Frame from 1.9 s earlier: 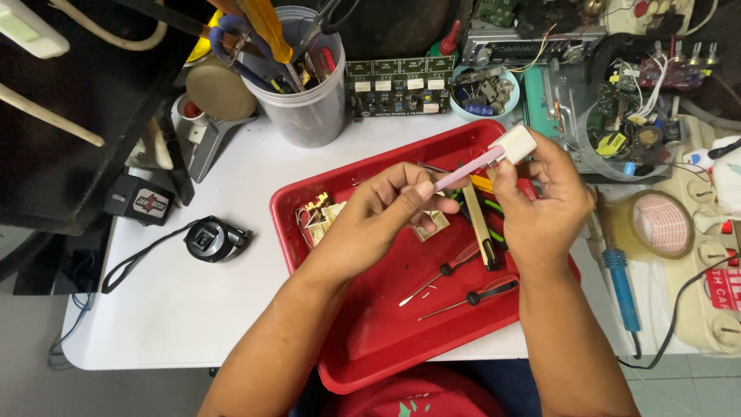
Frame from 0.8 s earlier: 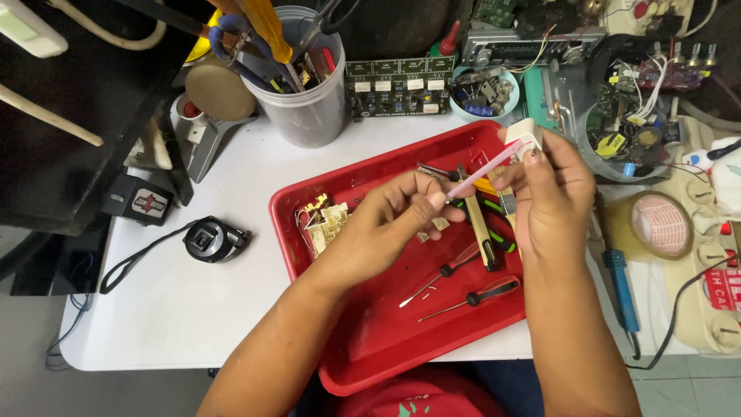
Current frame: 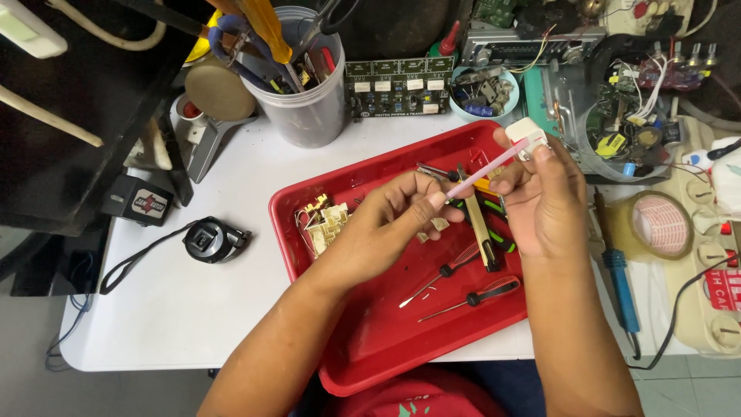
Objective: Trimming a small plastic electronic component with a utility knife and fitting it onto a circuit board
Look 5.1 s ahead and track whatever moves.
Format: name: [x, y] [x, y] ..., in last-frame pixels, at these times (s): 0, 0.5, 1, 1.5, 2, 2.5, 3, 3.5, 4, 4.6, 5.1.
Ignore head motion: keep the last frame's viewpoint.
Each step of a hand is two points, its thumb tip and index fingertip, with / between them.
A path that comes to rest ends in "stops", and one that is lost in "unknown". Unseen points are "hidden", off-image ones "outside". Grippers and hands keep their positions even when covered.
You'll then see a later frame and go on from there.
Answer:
pink and red tape strip: [485, 170] [487, 170] [489, 170] [490, 171] [491, 172] [445, 184] [430, 163] [442, 178] [440, 177] [453, 190] [452, 196]
small white plastic component: [526, 137] [530, 136] [535, 137] [537, 136] [551, 133] [545, 133] [508, 147] [477, 180] [480, 196] [435, 245] [435, 247]
left hand: [441, 196]/[440, 210] [438, 194]/[440, 210] [438, 195]/[439, 210] [442, 198]/[440, 212] [441, 198]/[440, 212] [435, 192]/[435, 202] [421, 198]/[420, 207] [410, 213]/[403, 223] [405, 213]/[401, 218] [412, 241]/[402, 245] [419, 259]/[420, 258]
right hand: [539, 152]/[527, 138] [547, 148]/[517, 138] [552, 146]/[526, 139] [553, 145]/[534, 140] [569, 140]/[548, 138] [568, 139]/[544, 132] [520, 154]/[515, 137] [488, 187]/[485, 161] [490, 184]/[484, 178] [424, 250]/[432, 247] [479, 190]/[463, 190]

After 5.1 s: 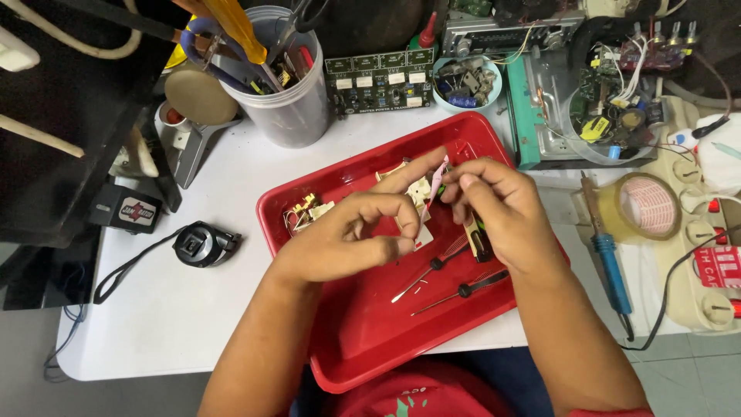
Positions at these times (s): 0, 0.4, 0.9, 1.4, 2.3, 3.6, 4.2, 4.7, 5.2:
pink and red tape strip: [434, 188] [444, 202] [445, 196] [449, 172] [465, 182] [500, 143] [494, 153] [471, 153] [466, 192]
left hand: [401, 252]/[401, 251] [415, 269]/[422, 266] [418, 212]/[414, 225] [394, 185]/[388, 209] [411, 206]/[458, 296] [472, 179]/[451, 142] [485, 173]/[485, 184] [440, 157]/[433, 183] [419, 178]/[426, 193]
right hand: [463, 180]/[447, 181] [457, 167]/[447, 162] [479, 159]/[473, 161] [513, 157]/[511, 158] [535, 144]/[531, 140] [552, 125]/[547, 125] [532, 140]/[526, 141] [535, 141]/[527, 144] [532, 165]/[518, 155]

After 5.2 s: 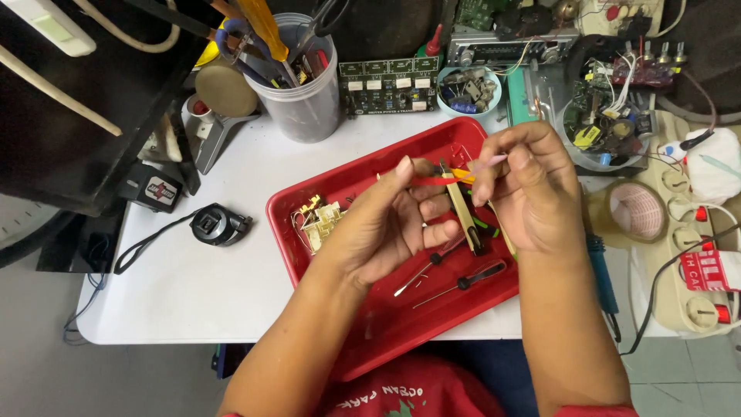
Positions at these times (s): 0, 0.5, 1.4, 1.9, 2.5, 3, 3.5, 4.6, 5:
pink and red tape strip: [456, 177] [469, 194] [474, 181] [461, 187] [474, 191] [478, 188] [429, 173] [413, 171] [404, 174]
left hand: [414, 161]/[420, 176] [395, 166]/[407, 173] [473, 187]/[464, 163] [464, 216]/[454, 184] [469, 171]/[476, 212] [466, 184]/[476, 193] [448, 166]/[463, 161] [426, 166]/[436, 154] [425, 167]/[439, 159]
right hand: [514, 155]/[505, 148] [504, 180]/[485, 187] [494, 184]/[481, 178] [495, 179]/[486, 171] [486, 194]/[489, 182] [480, 188]/[508, 173] [484, 160]/[468, 159] [450, 163]/[449, 155] [446, 158]/[448, 153]

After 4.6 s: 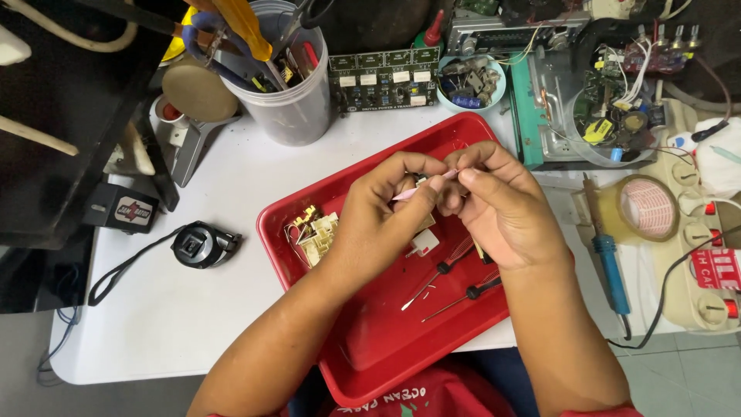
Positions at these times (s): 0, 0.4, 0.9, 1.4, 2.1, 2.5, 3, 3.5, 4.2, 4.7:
pink and red tape strip: [424, 185] [415, 190] [402, 180] [406, 184] [410, 189] [409, 190] [406, 182] [403, 181] [406, 184] [406, 189]
left hand: [442, 184]/[453, 169] [441, 184]/[456, 174] [425, 173]/[422, 157] [444, 172]/[454, 161] [443, 181]/[447, 163] [436, 179]/[442, 168] [444, 181]/[449, 167] [433, 182]/[441, 174] [431, 180]/[430, 178] [435, 185]/[433, 181]
right hand: [464, 173]/[461, 163] [460, 169]/[463, 164] [452, 169]/[454, 161] [448, 175]/[448, 158] [448, 169]/[446, 162] [447, 170]/[449, 168] [440, 174]/[441, 168] [440, 184]/[431, 157] [440, 181]/[434, 163] [447, 174]/[446, 169]

